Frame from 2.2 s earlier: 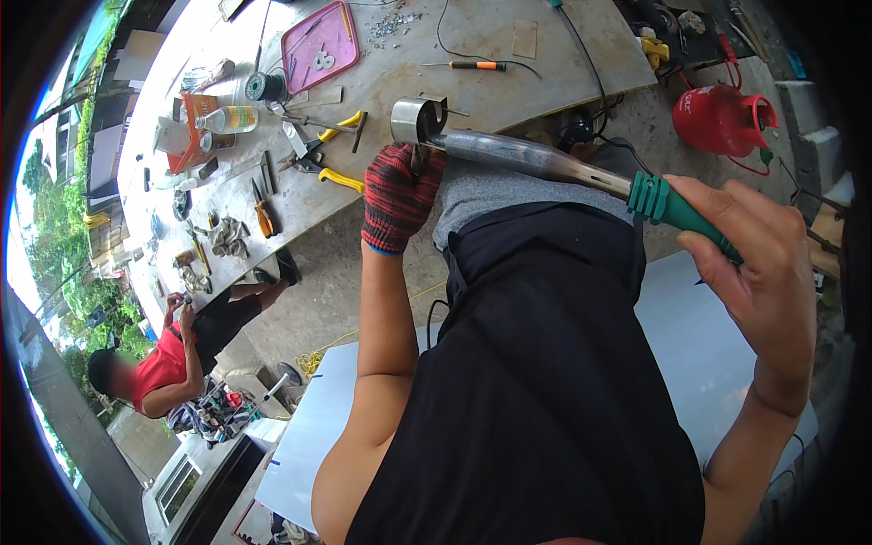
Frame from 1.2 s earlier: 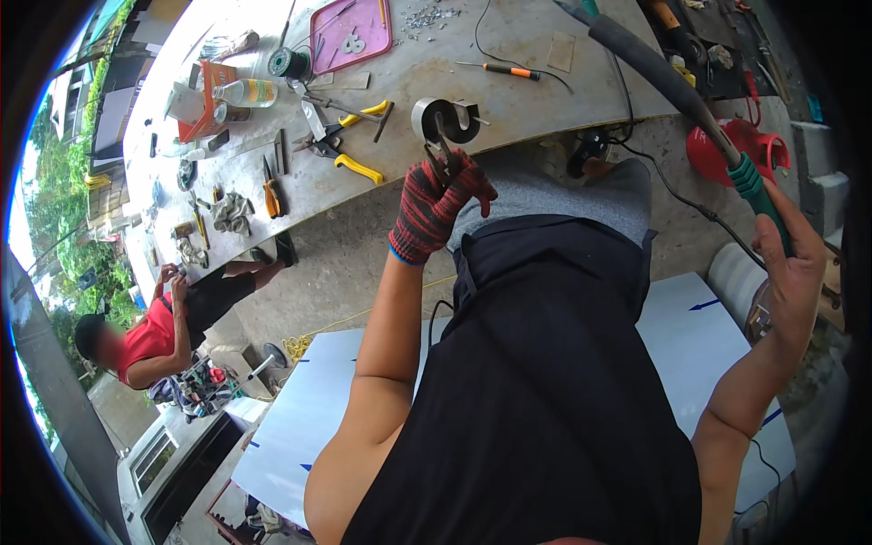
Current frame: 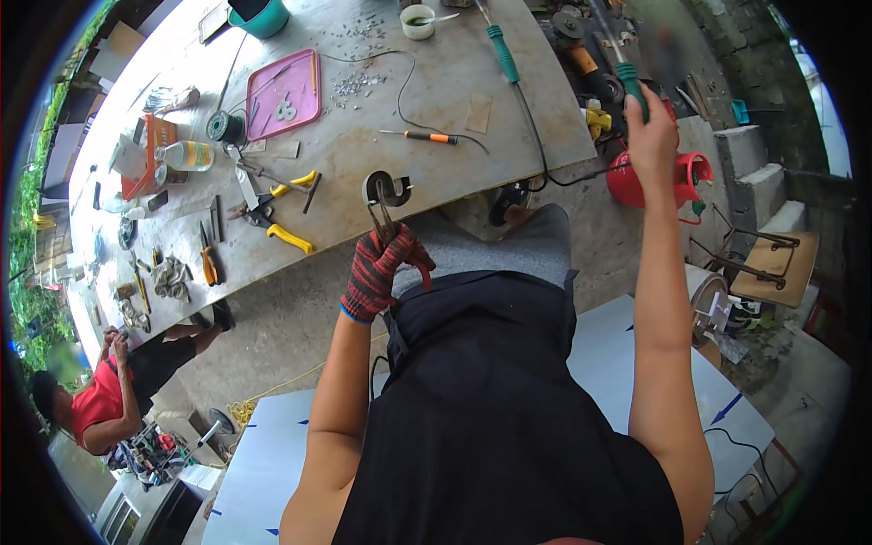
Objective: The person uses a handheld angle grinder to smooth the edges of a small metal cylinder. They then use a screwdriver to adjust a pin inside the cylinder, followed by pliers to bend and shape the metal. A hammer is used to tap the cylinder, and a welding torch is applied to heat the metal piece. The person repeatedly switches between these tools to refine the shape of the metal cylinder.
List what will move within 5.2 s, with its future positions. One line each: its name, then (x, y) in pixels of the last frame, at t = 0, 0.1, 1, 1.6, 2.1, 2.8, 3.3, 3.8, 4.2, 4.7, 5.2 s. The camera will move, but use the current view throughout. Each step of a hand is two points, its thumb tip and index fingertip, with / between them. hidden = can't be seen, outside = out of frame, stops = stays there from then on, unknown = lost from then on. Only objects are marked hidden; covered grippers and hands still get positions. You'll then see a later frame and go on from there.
large green-handled soldering iron: (617, 54) (588, 37) (515, 20) (495, 40) stops
curved S-shaped metal piece with pins: (386, 189) (386, 187) (402, 165) (402, 168) (413, 182) (417, 179) (416, 179) (416, 179) (416, 179) (416, 179) (428, 181)
red-handled needle-nose pliers: (387, 234) (387, 230) (404, 213) (414, 215) (427, 220) (435, 218) (436, 226) (443, 230) (482, 238) (489, 230) (496, 221)
left hand: (406, 233)/(416, 249) (405, 228)/(416, 243) (422, 211)/(430, 227) (429, 215)/(439, 227) (441, 218)/(449, 235) (445, 213)/(459, 231) (442, 217)/(464, 234) (446, 223)/(464, 229) (404, 207)/(389, 172) (421, 192)/(423, 158) (454, 205)/(417, 164)
right hand: (631, 95)/(636, 86) (600, 76)/(608, 66) (525, 55)/(536, 41) (538, 97)/(542, 82) (475, 235)/(473, 227) (457, 244)/(463, 237) (465, 247)/(465, 243) (461, 249)/(461, 248) (492, 249)/(509, 248) (498, 246)/(512, 250) (503, 239)/(516, 244)

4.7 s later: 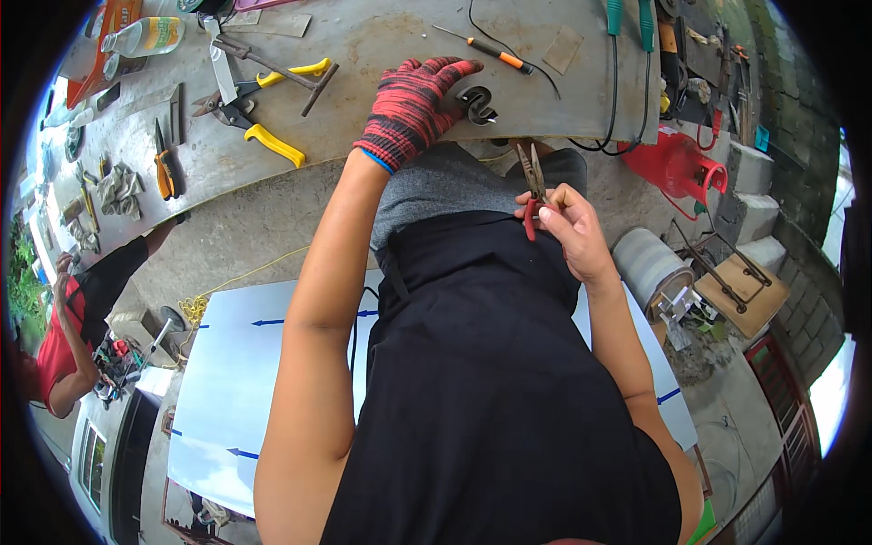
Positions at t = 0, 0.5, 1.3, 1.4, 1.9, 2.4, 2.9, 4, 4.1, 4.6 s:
curved S-shaped metal piece with pins: (477, 105) (479, 107) (510, 130) (515, 139) (535, 194) (539, 226) (541, 233) (547, 239) (551, 242) (553, 248)
red-handled needle-nose pliers: (535, 187) (544, 177) (593, 183) (605, 187) (617, 217) (598, 234) (599, 247) (614, 230) (617, 234) (623, 241)
left hand: (456, 111)/(472, 72) (492, 136)/(462, 77) (539, 171)/(516, 104) (545, 185)/(524, 114) (544, 226)/(559, 149) (543, 255)/(570, 179) (545, 259)/(571, 187) (556, 277)/(564, 197) (561, 282)/(568, 202) (563, 288)/(568, 205)
right hand: (542, 209)/(555, 217) (548, 202)/(558, 210) (596, 215)/(596, 195) (606, 224)/(611, 199) (648, 244)/(652, 222) (645, 258)/(638, 238) (645, 274)/(641, 251) (644, 250)/(644, 233) (645, 251)/(643, 235) (648, 252)/(646, 242)

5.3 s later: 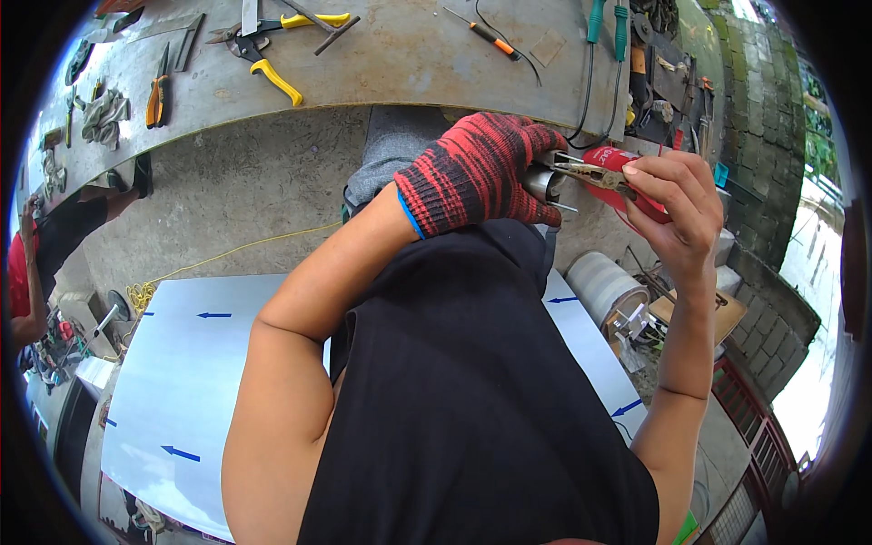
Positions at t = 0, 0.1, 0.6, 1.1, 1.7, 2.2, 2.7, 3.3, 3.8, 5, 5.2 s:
curved S-shaped metal piece with pins: (545, 178) (545, 178) (548, 182) (546, 168) (539, 172) (541, 170) (533, 150) (531, 143) (534, 158) (463, 80) (464, 78)
red-handled needle-nose pliers: (609, 178) (610, 180) (614, 184) (628, 182) (648, 201) (643, 199) (632, 194) (611, 199) (599, 201) (501, 143) (498, 143)
left hand: (551, 222)/(561, 149) (551, 221)/(562, 148) (553, 224)/(564, 149) (546, 219)/(572, 143) (537, 222)/(575, 152) (539, 222)/(576, 147) (540, 204)/(561, 122) (547, 194)/(553, 122) (538, 206)/(558, 135) (431, 53)/(475, 46) (425, 48)/(475, 43)
right hand: (631, 195)/(634, 172) (634, 196)/(636, 173) (635, 201)/(639, 179) (645, 200)/(653, 174) (650, 218)/(671, 194) (643, 218)/(664, 191) (635, 214)/(654, 186) (620, 224)/(632, 192) (609, 226)/(617, 191) (505, 184)/(528, 146) (497, 181)/(523, 145)

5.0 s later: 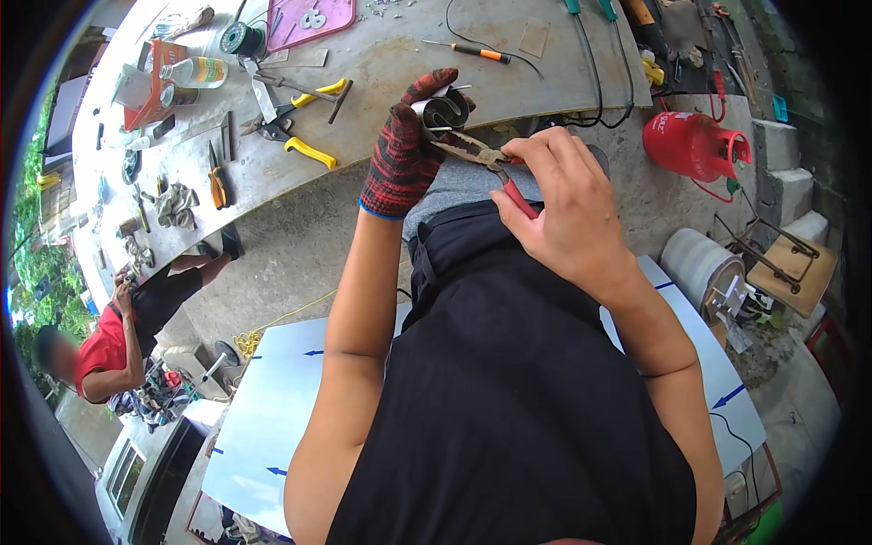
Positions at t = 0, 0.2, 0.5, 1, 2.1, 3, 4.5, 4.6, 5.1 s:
curved S-shaped metal piece with pins: (441, 112) (442, 109) (437, 103) (436, 98) (423, 94) (434, 79) (329, 102) stops
red-handled needle-nose pliers: (490, 158) (488, 160) (480, 157) (467, 156) (445, 134) (451, 128) (353, 148) (354, 148) (353, 140)
left hand: (392, 106)/(448, 72) (384, 104)/(447, 69) (377, 100)/(440, 61) (372, 100)/(440, 55) (456, 137)/(472, 126) (459, 140)/(468, 125) (379, 139)/(393, 143) (380, 140)/(393, 144) (380, 133)/(393, 136)
right hand: (511, 195)/(515, 152) (501, 195)/(511, 153) (488, 196)/(500, 153) (462, 196)/(478, 152) (451, 175)/(477, 126) (448, 184)/(475, 113) (472, 64)/(469, 56) (465, 36)/(461, 33) (400, 10)/(407, 5)

